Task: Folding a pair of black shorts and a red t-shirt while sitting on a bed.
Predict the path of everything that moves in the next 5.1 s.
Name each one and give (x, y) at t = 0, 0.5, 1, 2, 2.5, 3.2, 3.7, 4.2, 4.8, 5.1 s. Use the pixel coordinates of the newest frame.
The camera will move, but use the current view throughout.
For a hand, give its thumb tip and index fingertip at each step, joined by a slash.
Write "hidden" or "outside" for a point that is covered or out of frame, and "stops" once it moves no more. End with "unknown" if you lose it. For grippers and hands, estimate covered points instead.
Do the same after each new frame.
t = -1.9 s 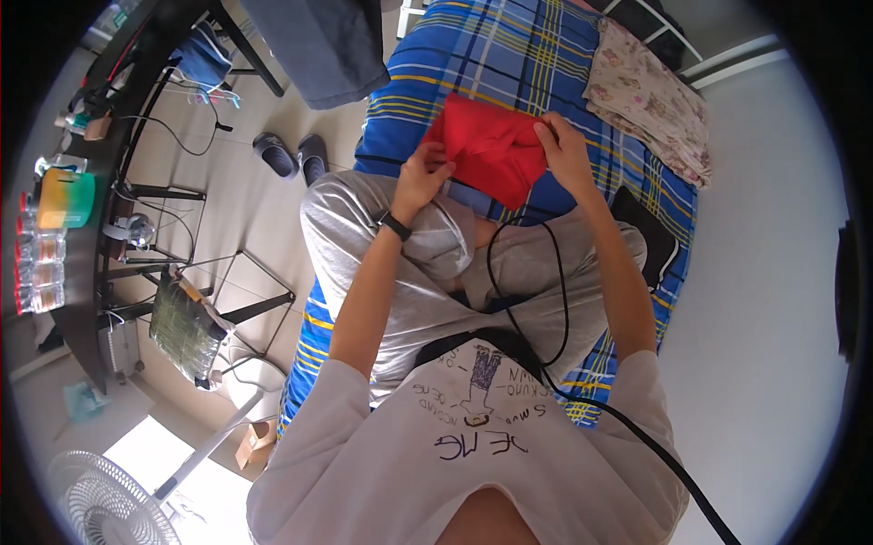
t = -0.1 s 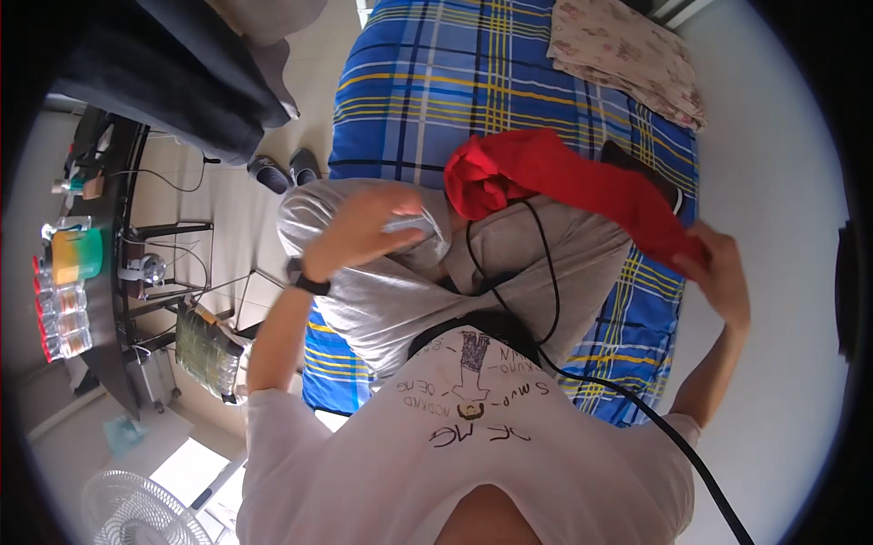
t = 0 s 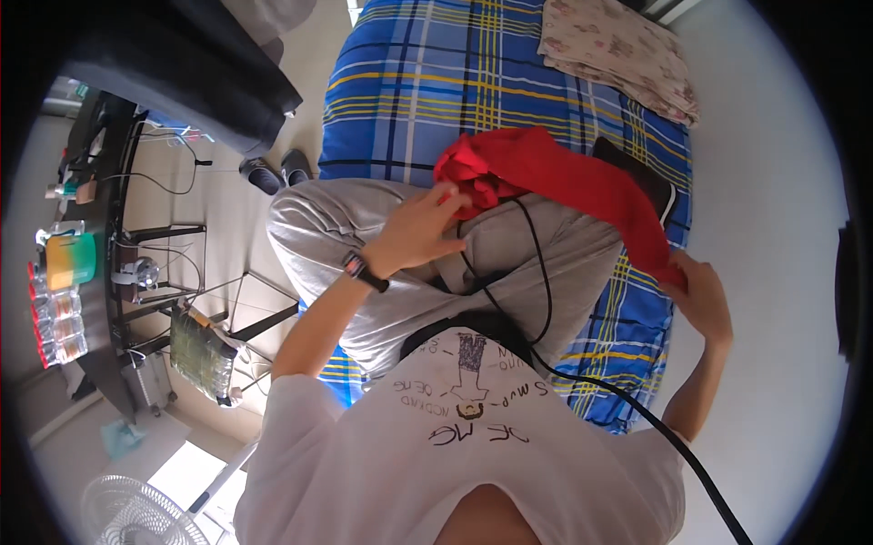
red t-shirt: (559, 174) (533, 171) (487, 216) (404, 170) (381, 175) (401, 173) (409, 179) (408, 211) (405, 231) (400, 222)
left hand: (460, 237)/(459, 194) (467, 175)/(459, 158) (301, 286)/(309, 285) (276, 234)/(269, 220) (223, 275)/(233, 270) (378, 293)/(358, 253) (316, 280)/(310, 266) (331, 325)/(347, 305) (330, 366)/(317, 365) (294, 353)/(265, 334)
right hand: (666, 286)/(676, 264) (563, 196)/(561, 170) (645, 132)/(632, 134) (431, 235)/(417, 200) (425, 226)/(417, 204) (476, 251)/(461, 225) (497, 255)/(491, 230) (523, 304)/(508, 284) (546, 320)/(534, 327) (551, 286)/(541, 284)

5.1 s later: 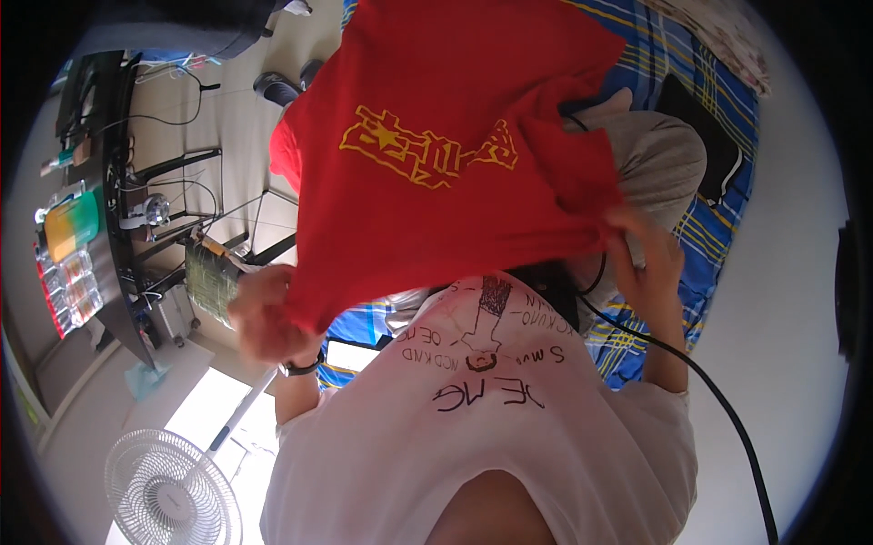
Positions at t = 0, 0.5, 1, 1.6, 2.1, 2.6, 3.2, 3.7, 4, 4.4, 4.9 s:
red t-shirt: (443, 136) (450, 112) (456, 107) (518, 77) hidden outside outside outside (500, 47) (498, 63) (495, 80)
left hand: (306, 299)/(272, 276) (423, 245)/(400, 194) (369, 220)/(371, 199) (326, 120)/(338, 109) unknown
right hand: (619, 237)/(611, 234) (572, 243)/(578, 211) (642, 213)/(649, 195) (699, 174)/(708, 152) unknown

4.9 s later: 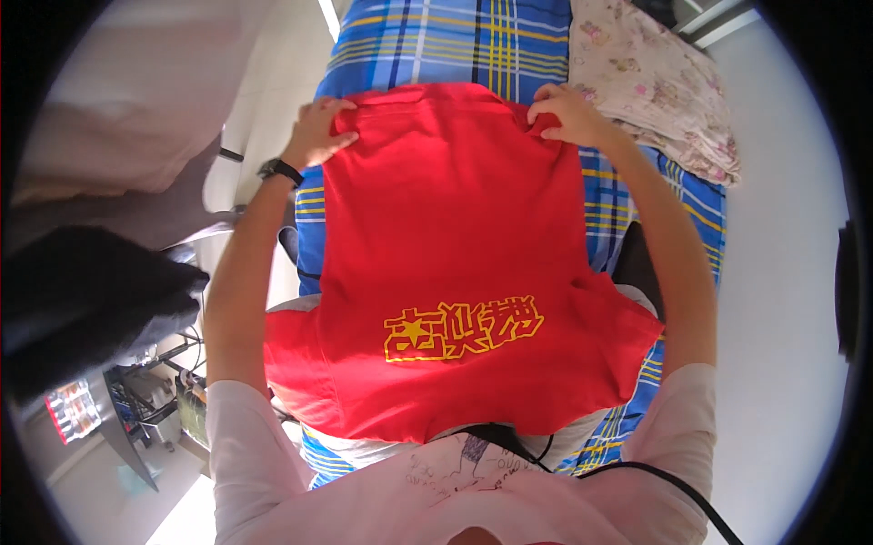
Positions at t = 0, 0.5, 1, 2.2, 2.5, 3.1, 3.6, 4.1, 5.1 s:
red t-shirt: (453, 266) (458, 255) (447, 251) (451, 227) (448, 216) (445, 225) (443, 230) (449, 249) (457, 237)
left hand: (351, 137)/(352, 107) (332, 126)/(322, 121) (310, 93)/(296, 105) (362, 189)/(347, 154) (345, 215)/(330, 183) (255, 339)/(259, 314) (333, 363)/(321, 329) (314, 364)/(328, 355) (392, 386)/(402, 377)
right hand: (549, 136)/(531, 118) (567, 128)/(558, 114) (586, 83)/(598, 89) (565, 234)/(563, 211) (596, 313)/(576, 253) (597, 308)/(583, 289) (609, 296)/(593, 274) (628, 310)/(617, 295) (657, 219)/(653, 205)

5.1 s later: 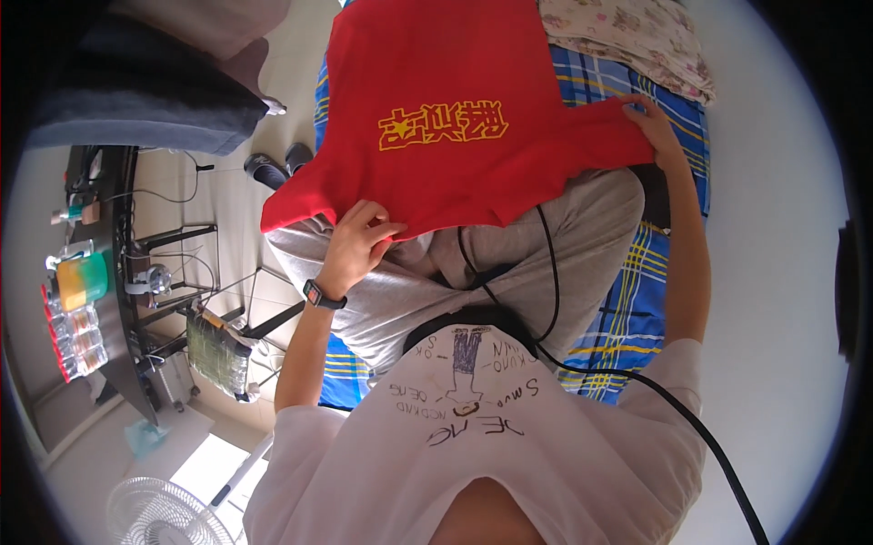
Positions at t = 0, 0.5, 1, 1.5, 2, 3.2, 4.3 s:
red t-shirt: (443, 112) (439, 115) (435, 119) (425, 117) (429, 113) (436, 114) (433, 102)
left hand: (391, 242)/(400, 228) (402, 237)/(408, 225) (387, 251)/(402, 231) (288, 215)/(281, 191) (282, 176)/(292, 176) (284, 137)/(292, 134) (349, 147)/(347, 133)
right hand: (621, 109)/(617, 101) (616, 133)/(609, 115) (569, 181)/(554, 160) (539, 224)/(530, 216) (527, 232)/(514, 211) (346, 231)/(338, 199) (363, 227)/(338, 208)

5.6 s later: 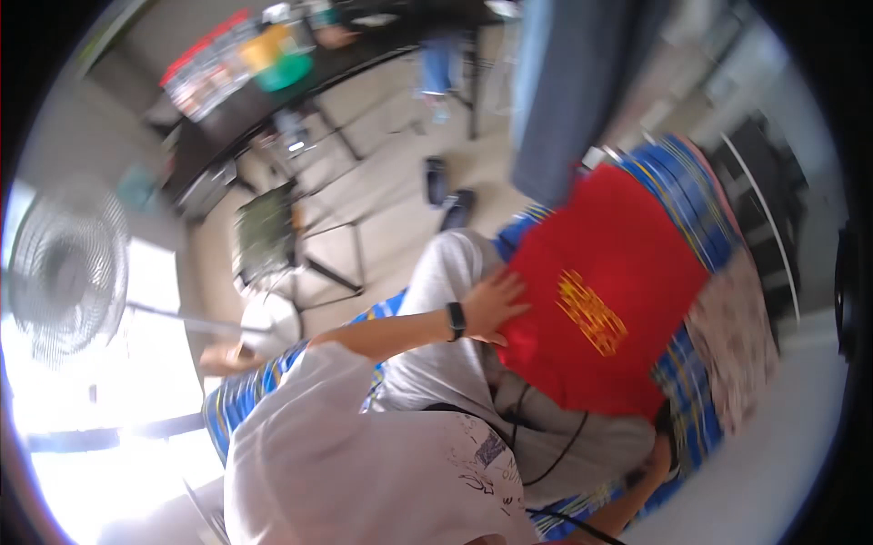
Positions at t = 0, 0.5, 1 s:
left hand: (507, 331)/(529, 292) (484, 319)/(512, 309) (504, 345)/(518, 317)

